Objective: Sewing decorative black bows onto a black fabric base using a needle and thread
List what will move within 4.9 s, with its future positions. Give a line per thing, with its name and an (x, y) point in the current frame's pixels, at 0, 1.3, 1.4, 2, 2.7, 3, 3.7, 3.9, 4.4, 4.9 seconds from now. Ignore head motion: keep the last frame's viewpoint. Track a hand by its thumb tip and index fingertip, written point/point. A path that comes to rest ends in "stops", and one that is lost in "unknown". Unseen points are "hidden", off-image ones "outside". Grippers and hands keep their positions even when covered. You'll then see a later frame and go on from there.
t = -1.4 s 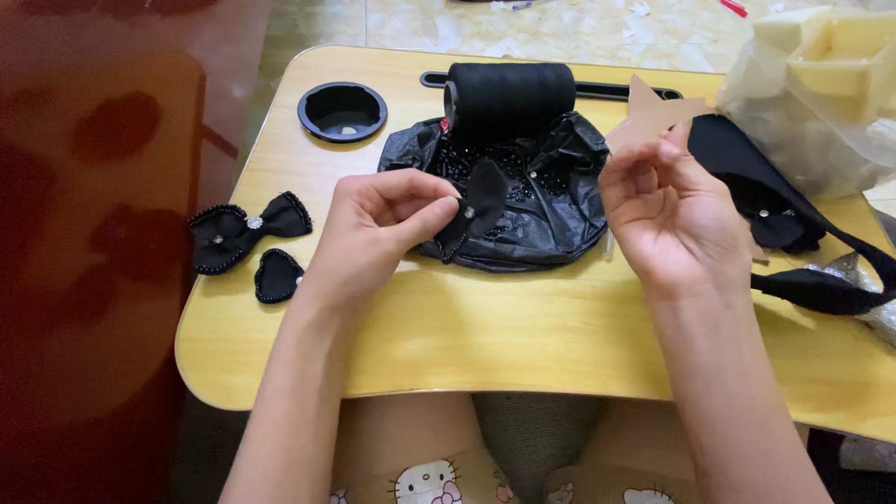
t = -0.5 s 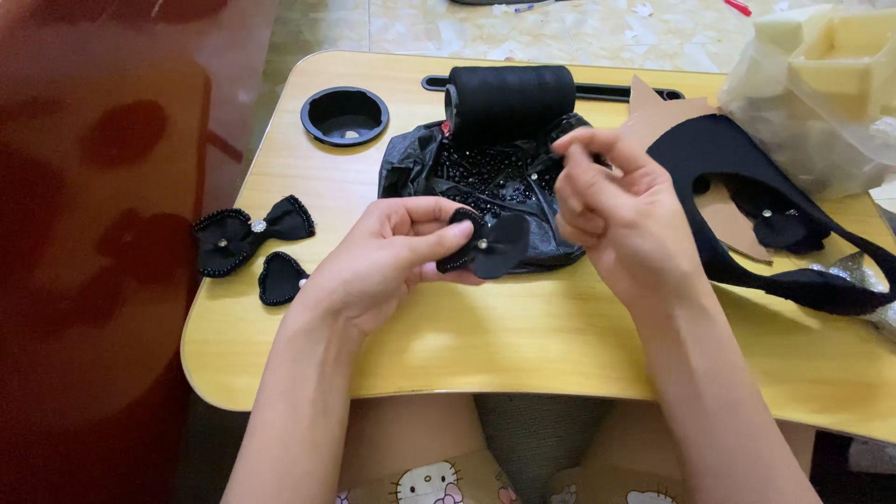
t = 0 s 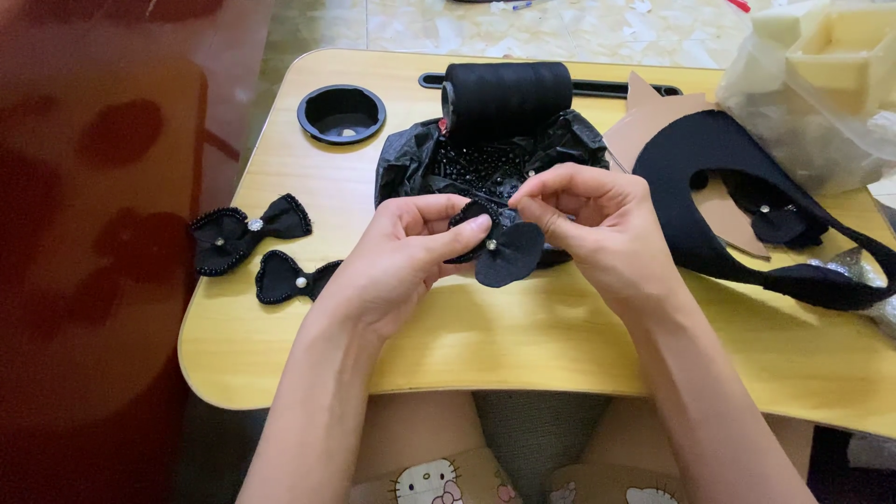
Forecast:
black fabric bow with rhinestone: (491, 245) (488, 247) (488, 247) (488, 247) (489, 248) (488, 250) (487, 240) (493, 250) (451, 234) (461, 228)
threaded sewing needle: (504, 204) (502, 218) (501, 218) (502, 218) (504, 219) (500, 220) hidden hidden hidden (532, 164)
left hand: (480, 228)/(492, 219) (484, 225)/(497, 216) (483, 226)/(497, 217) (482, 226)/(495, 219) (482, 228)/(494, 219) (481, 228)/(489, 220) (481, 219)/(495, 224) (484, 235)/(495, 231) (441, 213)/(453, 215) (454, 201)/(476, 192)
right hand: (524, 211)/(519, 204) (515, 222)/(515, 218) (515, 223)/(514, 218) (516, 221)/(515, 217) (518, 220)/(518, 218) (516, 222)/(513, 215) (507, 222)/(499, 196) (495, 229)/(494, 224) (683, 128)/(657, 131) (541, 177)/(536, 180)

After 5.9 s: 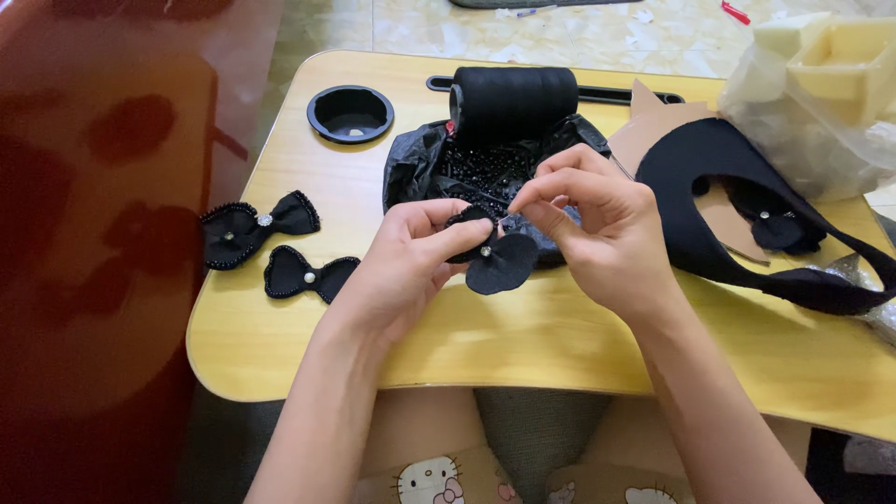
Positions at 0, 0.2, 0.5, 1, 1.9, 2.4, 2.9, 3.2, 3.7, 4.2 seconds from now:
black fabric bow with rhinestone: (486, 252) (487, 252) (488, 252) (489, 253) (487, 265) (484, 241) (483, 234) (473, 212) (486, 200) (521, 209)
threaded sewing needle: (505, 218) (506, 218) (507, 219) (510, 220) (503, 241) hidden hidden hidden hidden hidden
left hand: (483, 228)/(494, 226) (483, 228)/(497, 226) (484, 230)/(496, 227) (485, 231)/(499, 232) (488, 243)/(497, 243) (477, 220)/(486, 231) (473, 209)/(482, 219) (453, 194)/(462, 185) (458, 191)/(458, 182) (506, 215)/(500, 201)
right hand: (522, 211)/(518, 214) (524, 213)/(519, 214) (525, 216)/(519, 215) (529, 215)/(523, 218) (522, 228)/(512, 232) (511, 241)/(495, 208) (487, 226)/(489, 210) (563, 196)/(544, 203) (537, 200)/(519, 204) (552, 191)/(544, 197)

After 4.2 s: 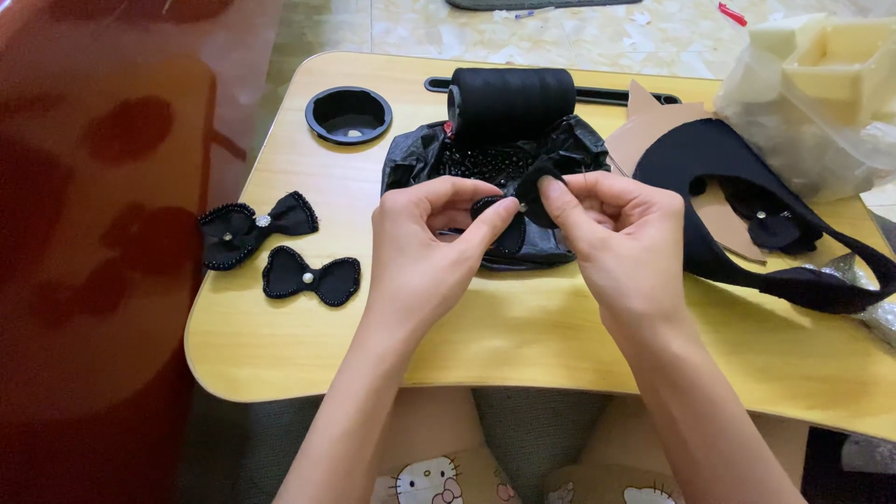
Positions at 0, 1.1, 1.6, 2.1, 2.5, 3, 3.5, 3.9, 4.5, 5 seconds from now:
black fabric bow with rhinestone: (522, 207) (513, 277) stops
threaded sewing needle: hidden (572, 204) (526, 168) (518, 186) (521, 193) (518, 204) (517, 208) (529, 178) (527, 184) (520, 187)
left hand: (507, 213)/(501, 200) (497, 243)/(467, 226) (478, 177)/(478, 180) (499, 199)/(490, 204) (490, 210)/(480, 209) (484, 208)/(474, 207) (488, 207)/(475, 208) (486, 201)/(489, 185) (488, 199)/(490, 194) (486, 200)/(489, 193)
right hand: (553, 190)/(545, 196) (585, 199)/(581, 198) (549, 181)/(541, 170) (539, 200)/(533, 189) (542, 209)/(536, 195) (539, 218)/(531, 208) (540, 220)/(531, 210) (554, 194)/(542, 180) (546, 198)/(539, 187) (540, 199)/(531, 178)

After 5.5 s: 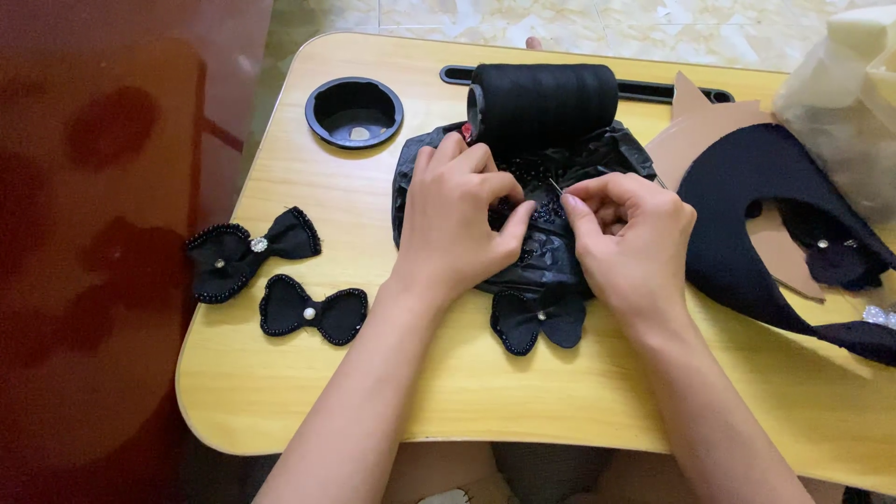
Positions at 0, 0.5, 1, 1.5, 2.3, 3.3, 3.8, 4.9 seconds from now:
threaded sewing needle: (556, 186) (545, 196) (541, 194) (540, 197) (544, 196) (529, 245) (525, 242) (534, 235)
left hand: (526, 210)/(517, 205) (506, 204)/(503, 203) (508, 205)/(504, 206) (507, 205)/(503, 205) (506, 205)/(503, 204) (503, 204)/(501, 205) (507, 212)/(508, 209) (485, 218)/(503, 213)
right hand: (576, 203)/(569, 195) (565, 212)/(556, 198) (561, 209)/(558, 189) (562, 211)/(553, 200) (567, 207)/(557, 199) (548, 256)/(542, 253) (544, 253)/(537, 242) (557, 243)/(549, 239)

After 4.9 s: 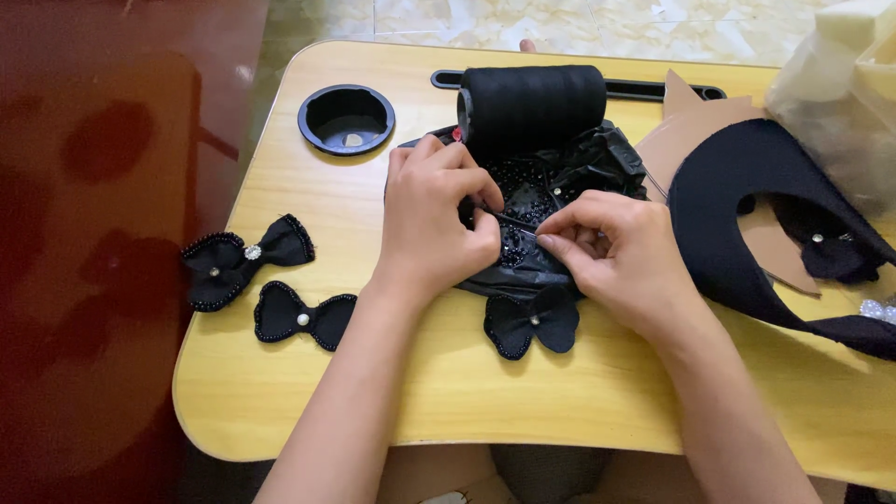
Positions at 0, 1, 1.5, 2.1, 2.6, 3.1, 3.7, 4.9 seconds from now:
left hand: (480, 218)/(497, 212) (470, 216)/(487, 210) (472, 215)/(487, 208) (474, 215)/(489, 209) (475, 216)/(490, 209) (475, 204)/(490, 204) (484, 176)/(483, 206) (622, 389)/(620, 400)
right hand: (552, 241)/(543, 237) (537, 239)/(529, 236) (539, 238)/(534, 231) (545, 243)/(537, 241) (548, 242)/(537, 239) (538, 230)/(517, 208) (634, 156)/(610, 146) (639, 360)/(623, 341)

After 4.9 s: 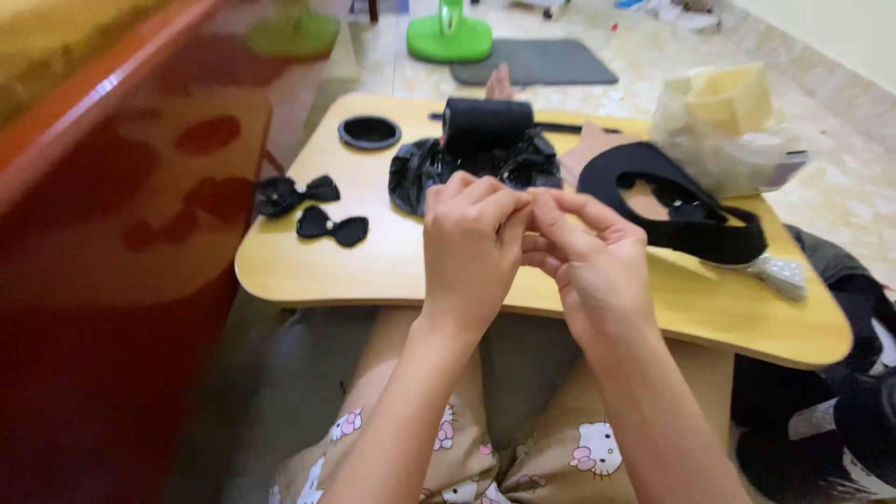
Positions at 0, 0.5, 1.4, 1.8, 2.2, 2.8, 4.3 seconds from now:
black fabric bow with rhinestone: hidden (528, 243) (525, 268) (526, 231) (537, 224) (538, 219) (536, 217)
threaded sewing needle: hidden hidden (520, 253) (523, 228) (534, 222) (536, 216) (536, 212)
left hand: (533, 202)/(532, 209) (528, 217)/(522, 230) (507, 270)/(514, 266) (508, 239)/(516, 222) (523, 234)/(527, 218) (523, 219)/(528, 210) (526, 225)/(530, 217)
right hand: (544, 197)/(539, 198) (624, 183)/(612, 171) (536, 254)/(539, 252) (540, 237)/(539, 230) (547, 230)/(548, 221) (549, 225)/(551, 217) (550, 220)/(547, 213)

